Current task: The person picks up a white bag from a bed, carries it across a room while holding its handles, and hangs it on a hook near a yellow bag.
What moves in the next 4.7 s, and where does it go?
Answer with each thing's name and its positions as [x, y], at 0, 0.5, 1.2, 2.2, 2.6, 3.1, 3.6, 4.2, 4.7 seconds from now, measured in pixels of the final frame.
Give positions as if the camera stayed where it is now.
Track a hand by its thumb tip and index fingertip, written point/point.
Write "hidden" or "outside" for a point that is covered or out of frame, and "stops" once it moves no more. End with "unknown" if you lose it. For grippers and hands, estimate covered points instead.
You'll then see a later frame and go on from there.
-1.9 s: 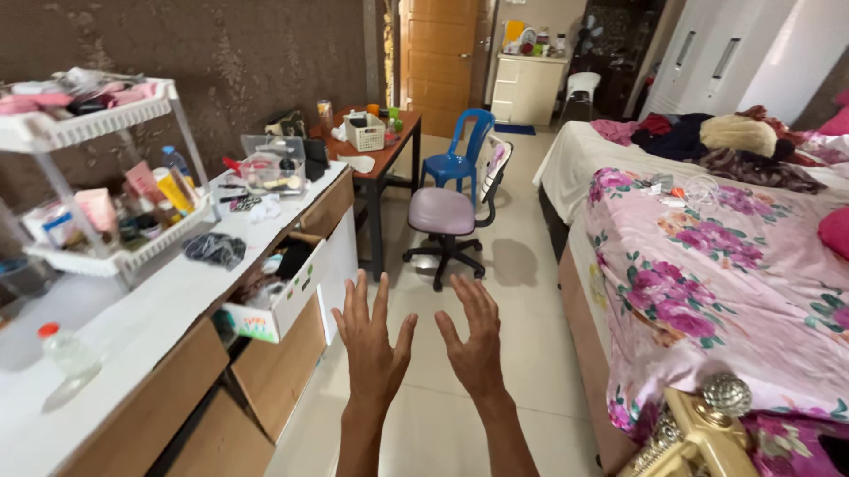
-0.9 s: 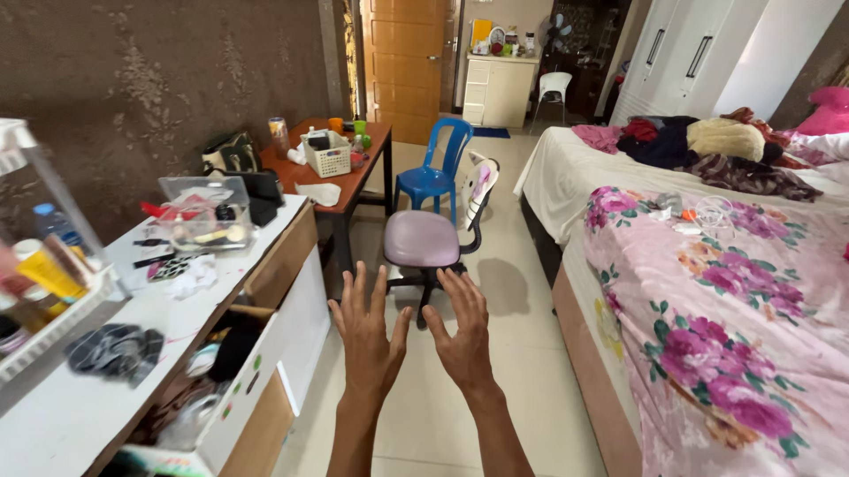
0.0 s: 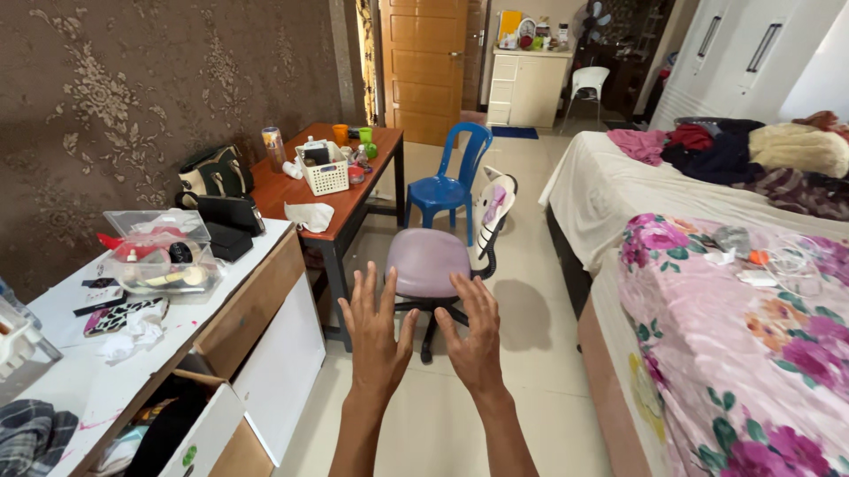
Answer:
small black purse with strap: [231, 215] [231, 215] [231, 215] [231, 215] [231, 215] [231, 215] [222, 246] [233, 210] [244, 204]
left hand: [415, 312]/[393, 271] [379, 262]/[358, 227] [288, 220]/[278, 194] [261, 210]/[250, 185] [231, 211]/[220, 186] [224, 205]/[213, 185] [196, 240]/[164, 233] [214, 238]/[192, 232] [230, 247]/[212, 244]
right hand: [438, 311]/[454, 275] [398, 256]/[409, 227] [342, 208]/[347, 182] [291, 180]/[288, 160] [257, 186]/[254, 167] [243, 190]/[242, 174] [224, 271]/[216, 243] [254, 234]/[240, 219] [274, 234]/[256, 222]

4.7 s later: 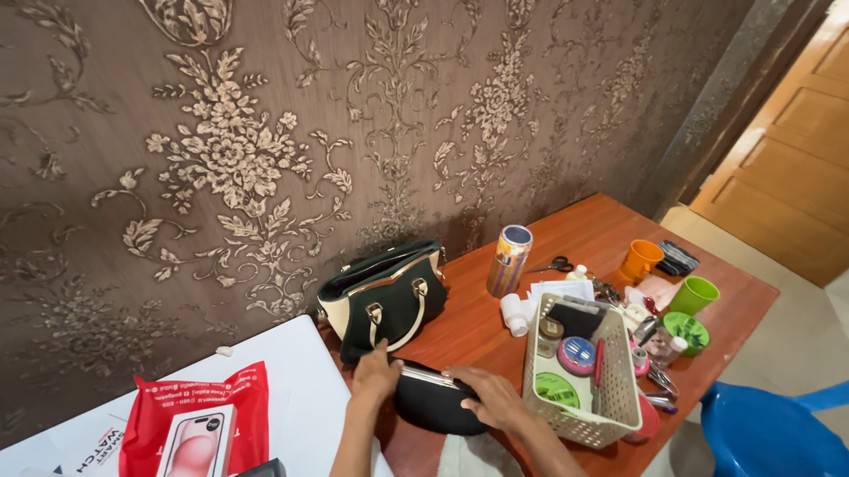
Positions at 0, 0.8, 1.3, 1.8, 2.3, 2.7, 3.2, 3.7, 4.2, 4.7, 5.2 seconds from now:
dark green handbag with cream handles: [385, 302] [374, 304] [384, 298] [383, 299] [388, 308] [395, 319] [400, 328] [411, 328] [405, 326] [401, 313] [408, 309]
left hand: [402, 359]/[385, 335] [344, 301]/[339, 295] [352, 299]/[345, 298] [355, 305]/[346, 298] [359, 310]/[359, 302] [362, 323]/[371, 307] [368, 328]/[348, 297] [382, 311]/[382, 307] [378, 310]/[385, 298] [400, 302]/[375, 259] [411, 268]/[401, 266]
right hand: [465, 403]/[449, 368] [398, 329]/[381, 287] [433, 352]/[408, 314] [434, 365]/[414, 329] [440, 360]/[418, 328] [442, 341]/[453, 318] [438, 347]/[442, 334] [454, 347]/[453, 335] [442, 329]/[445, 330] [451, 281]/[446, 287] [450, 273]/[451, 261]

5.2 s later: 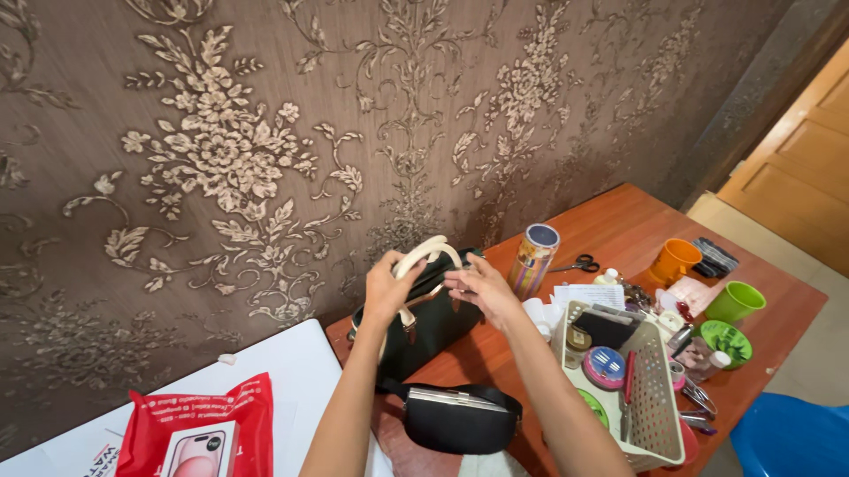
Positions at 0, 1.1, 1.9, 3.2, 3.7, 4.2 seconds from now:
dark green handbag with cream handles: [424, 322] [394, 323] [447, 422] outside outside outside
left hand: [422, 266]/[411, 264] [394, 208]/[374, 211] [456, 239]/[429, 243] outside outside outside/[516, 473]
right hand: [464, 271]/[464, 257] [445, 313]/[462, 240] [478, 292]/[503, 271] outside outside outside

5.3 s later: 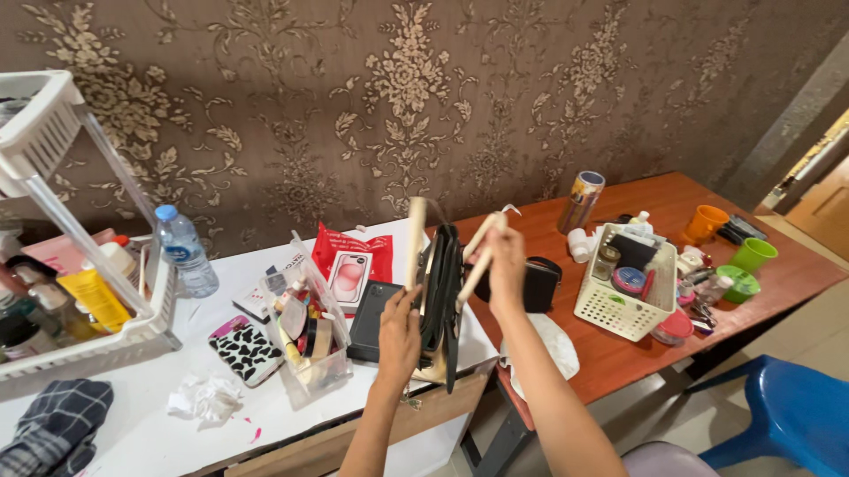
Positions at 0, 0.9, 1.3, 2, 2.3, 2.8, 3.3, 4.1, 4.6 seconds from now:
dark green handbag with cream handles: [440, 307] [445, 317] [455, 305] [483, 308] [470, 306] [443, 302] [440, 306] [423, 306] [426, 320]
left hand: [414, 315]/[417, 289] [408, 346]/[405, 337] [429, 373]/[413, 360] [431, 320]/[423, 320] [410, 307]/[417, 304] [421, 337]/[422, 338] [418, 340]/[420, 339] [395, 364]/[397, 366] [377, 365]/[382, 379]
right hand: [489, 232]/[482, 236] [476, 313]/[473, 301] [444, 340]/[439, 333] [436, 357]/[423, 338] [440, 337]/[426, 330] [440, 287]/[419, 306] [438, 310]/[432, 298] [433, 240]/[434, 236] [451, 232]/[452, 231]

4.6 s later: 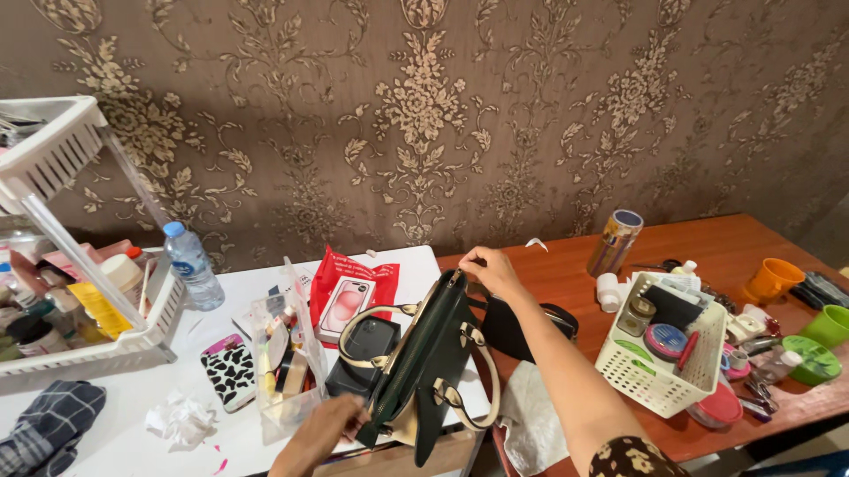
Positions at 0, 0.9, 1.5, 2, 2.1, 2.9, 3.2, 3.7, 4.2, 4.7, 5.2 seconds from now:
dark green handbag with cream handles: [422, 360] [419, 356] [411, 380] [454, 384] [458, 382] outside outside outside outside outside outside
left hand: [362, 402]/[366, 417] [372, 344]/[326, 329] [395, 316]/[400, 278] [381, 337]/[398, 318] [384, 339]/[398, 320] [427, 350]/[448, 336] [468, 409]/[444, 367] outside/[406, 471] outside outside outside
right hand: [464, 267]/[465, 266] [519, 327]/[515, 342] [432, 269]/[423, 270] [463, 256]/[474, 258] [468, 255]/[477, 255] [481, 314]/[467, 308] [499, 373]/[468, 337] [460, 472]/[449, 421] outside outside outside

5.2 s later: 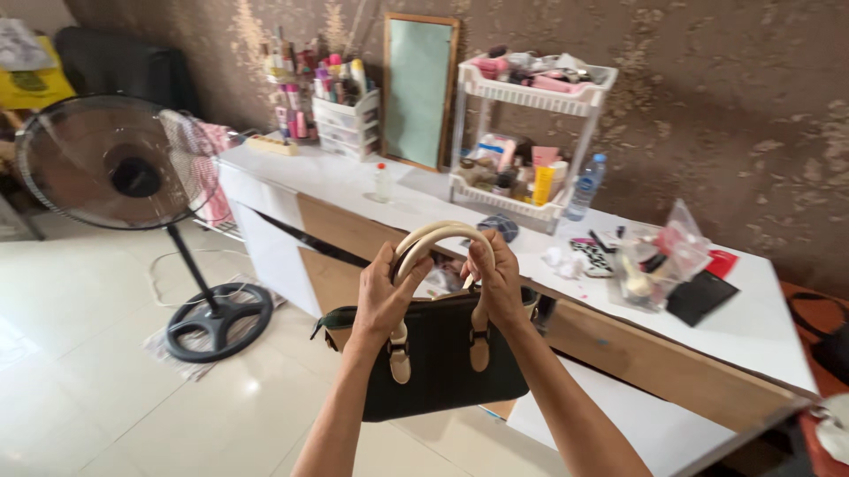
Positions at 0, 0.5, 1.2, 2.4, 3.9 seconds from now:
dark green handbag with cream handles: [435, 358] [329, 346] [250, 302] [58, 280] outside
left hand: [432, 261]/[411, 268] [310, 242]/[291, 254] [206, 214]/[199, 225] [1, 194]/outside outside
right hand: [476, 244]/[469, 250] [356, 220]/[355, 233] [250, 188]/[252, 200] [57, 169]/[64, 185] outside

